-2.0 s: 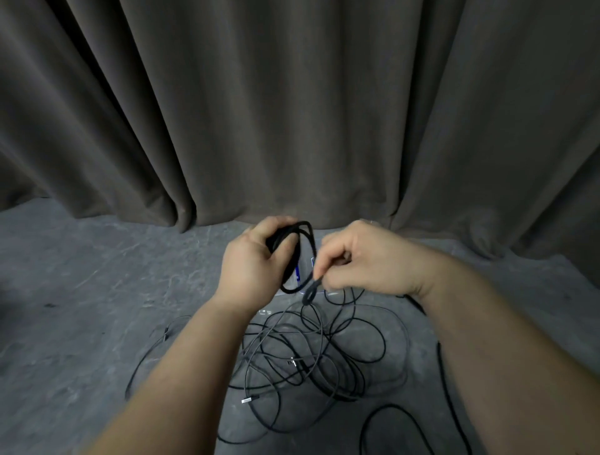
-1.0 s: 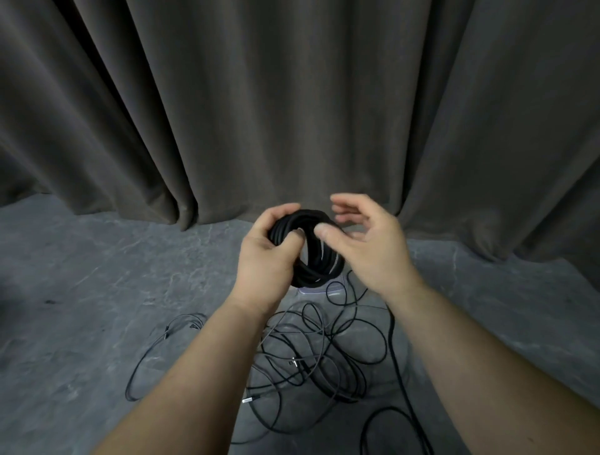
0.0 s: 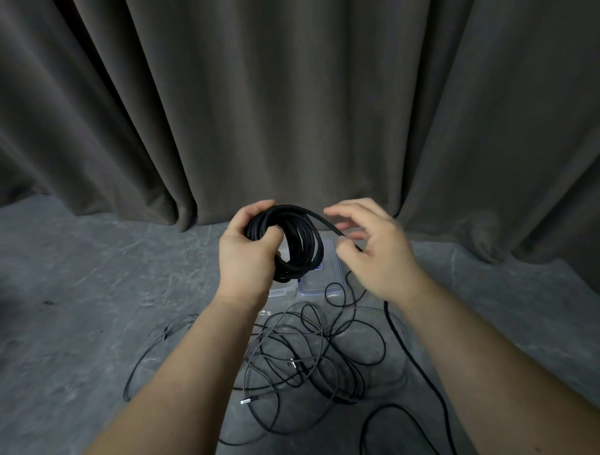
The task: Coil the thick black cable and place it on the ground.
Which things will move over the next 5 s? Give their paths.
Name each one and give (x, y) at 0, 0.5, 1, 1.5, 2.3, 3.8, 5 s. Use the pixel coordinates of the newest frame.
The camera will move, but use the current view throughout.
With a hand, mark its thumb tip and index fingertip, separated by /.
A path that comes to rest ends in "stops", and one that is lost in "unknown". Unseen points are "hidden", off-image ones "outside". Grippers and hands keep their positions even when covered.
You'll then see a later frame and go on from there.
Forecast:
thick black cable: (292, 242) (295, 242) (303, 245) (292, 242) (300, 245) (306, 236) (250, 223)
left hand: (277, 227)/(277, 202) (280, 232)/(284, 205) (287, 235)/(293, 208) (272, 231)/(280, 210) (280, 237)/(290, 209) (317, 220)/(292, 193) (226, 214)/(224, 192)
right hand: (336, 240)/(319, 211) (322, 228)/(317, 226) (324, 231)/(335, 245) (291, 283)/(316, 199) (319, 226)/(314, 207) (291, 283)/(309, 199) (351, 269)/(346, 272)

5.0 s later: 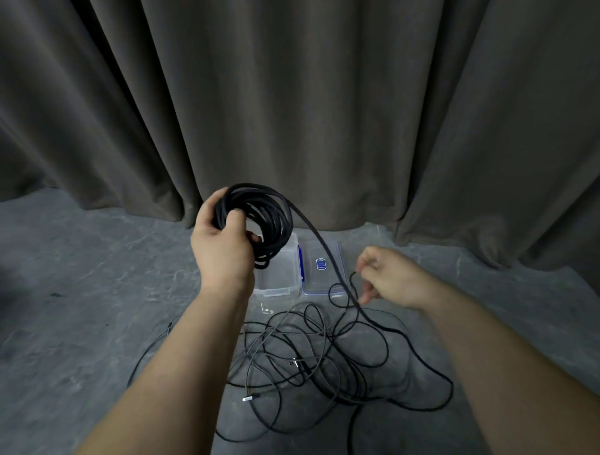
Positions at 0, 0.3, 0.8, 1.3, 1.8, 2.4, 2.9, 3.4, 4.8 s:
thick black cable: (260, 221) (275, 226) (278, 228) (265, 231) (281, 236) (329, 263) (316, 251) (317, 252) (322, 241)
left hand: (237, 212)/(235, 190) (254, 210)/(255, 191) (256, 213)/(259, 192) (247, 220)/(245, 192) (269, 225)/(270, 196) (307, 215)/(326, 219) (306, 222)/(306, 208) (317, 228)/(311, 212) (323, 223)/(316, 203)
right hand: (358, 269)/(353, 273) (317, 268)/(328, 221) (346, 251)/(346, 240) (345, 265)/(329, 263) (338, 280)/(314, 290) (315, 231)/(325, 221) (341, 223)/(341, 217) (337, 224)/(332, 225) (352, 205)/(332, 216)

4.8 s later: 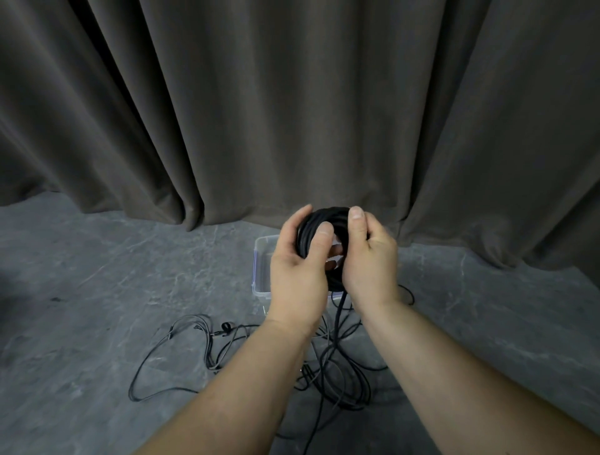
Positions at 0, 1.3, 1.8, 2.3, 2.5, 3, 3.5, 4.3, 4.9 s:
thick black cable: (326, 244) (303, 249) (333, 262) (330, 260) (334, 258) (330, 251) (307, 240) (283, 235) (272, 239)
left hand: (327, 225)/(319, 205) (304, 222)/(302, 213) (317, 215)/(332, 219) (317, 228)/(325, 221) (325, 228)/(330, 219) (319, 226)/(323, 214) (289, 205)/(294, 203) (248, 202)/(262, 205) (253, 209)/(256, 205)
right hand: (356, 206)/(336, 218) (326, 263)/(302, 267) (314, 235)/(339, 231) (335, 230)/(347, 232) (340, 217)/(350, 220) (348, 220)/(342, 220) (330, 227)/(323, 198) (343, 236)/(347, 233) (330, 279)/(290, 285)

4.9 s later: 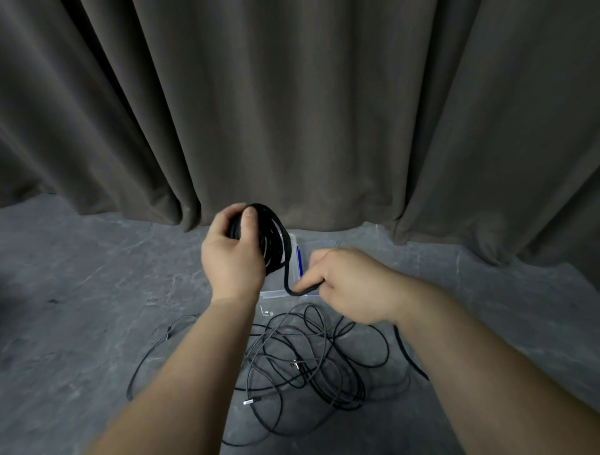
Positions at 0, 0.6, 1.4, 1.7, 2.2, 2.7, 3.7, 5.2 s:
thick black cable: (265, 238) (329, 265) (331, 268) (332, 259) (319, 249) (319, 245) (268, 227) (326, 258)
left hand: (246, 209)/(250, 205) (298, 228)/(331, 231) (322, 250)/(333, 234) (313, 221)/(328, 216) (288, 215)/(308, 205) (298, 211)/(300, 202) (235, 203)/(241, 201) (292, 199)/(324, 232)
right hand: (323, 277)/(284, 283) (303, 254)/(328, 241) (323, 226)/(331, 232) (334, 219)/(336, 217) (317, 228)/(313, 207) (333, 206)/(321, 201) (343, 261)/(340, 255) (305, 238)/(323, 229)

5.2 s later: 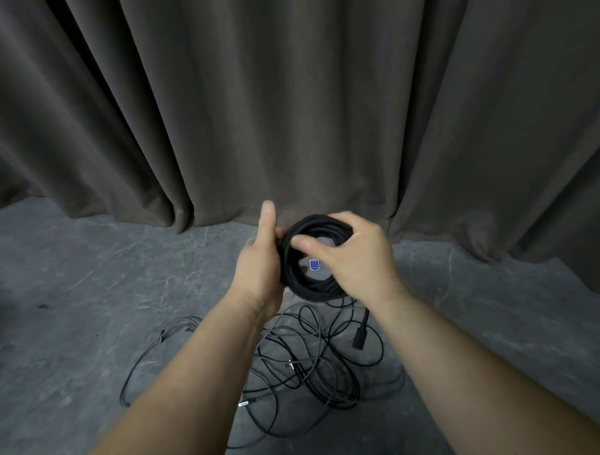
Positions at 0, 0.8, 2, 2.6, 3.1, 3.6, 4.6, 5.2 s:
thick black cable: (317, 258) (313, 266) (301, 253) (288, 248) (311, 264) (320, 278) (311, 258) (288, 243)
left hand: (282, 200)/(315, 232) (309, 231)/(309, 227) (276, 209)/(287, 226) (259, 204)/(271, 227) (293, 216)/(302, 243) (318, 239)/(323, 244) (305, 226)/(302, 227) (275, 211)/(268, 213)
right hand: (294, 239)/(313, 230) (313, 223)/(301, 210) (314, 223)/(309, 221) (349, 226)/(367, 247) (366, 201)/(367, 205) (343, 218)/(351, 231) (311, 272)/(319, 217) (308, 266)/(324, 252)

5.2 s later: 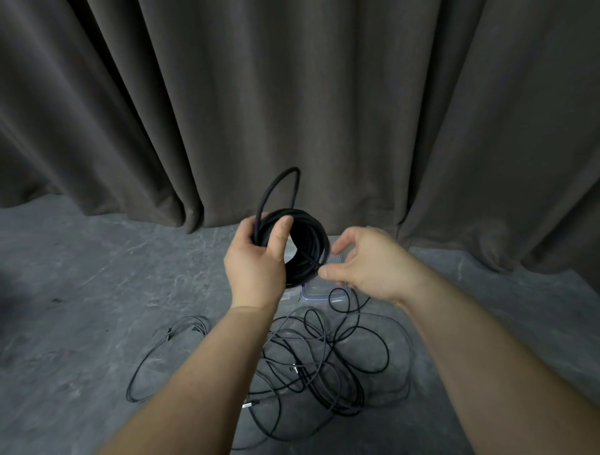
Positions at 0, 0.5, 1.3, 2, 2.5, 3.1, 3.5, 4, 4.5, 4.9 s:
thick black cable: (296, 246) (273, 240) (300, 251) (321, 271) (326, 276) (289, 262) (301, 262) (303, 244) (312, 233) (321, 274)
left hand: (284, 215)/(277, 216) (255, 208)/(253, 213) (301, 230)/(288, 229) (328, 244)/(308, 233) (332, 255)/(322, 240) (288, 228)/(266, 227) (302, 238)/(284, 232) (296, 210)/(287, 222) (296, 215)/(299, 223) (310, 215)/(317, 245)
right hand: (315, 270)/(331, 256) (351, 279)/(346, 280) (307, 263)/(308, 271) (327, 260)/(309, 208) (325, 266)/(310, 242) (312, 251)/(318, 263) (352, 208)/(350, 218) (347, 215)/(340, 234) (327, 235)/(327, 207) (325, 259)/(316, 229)

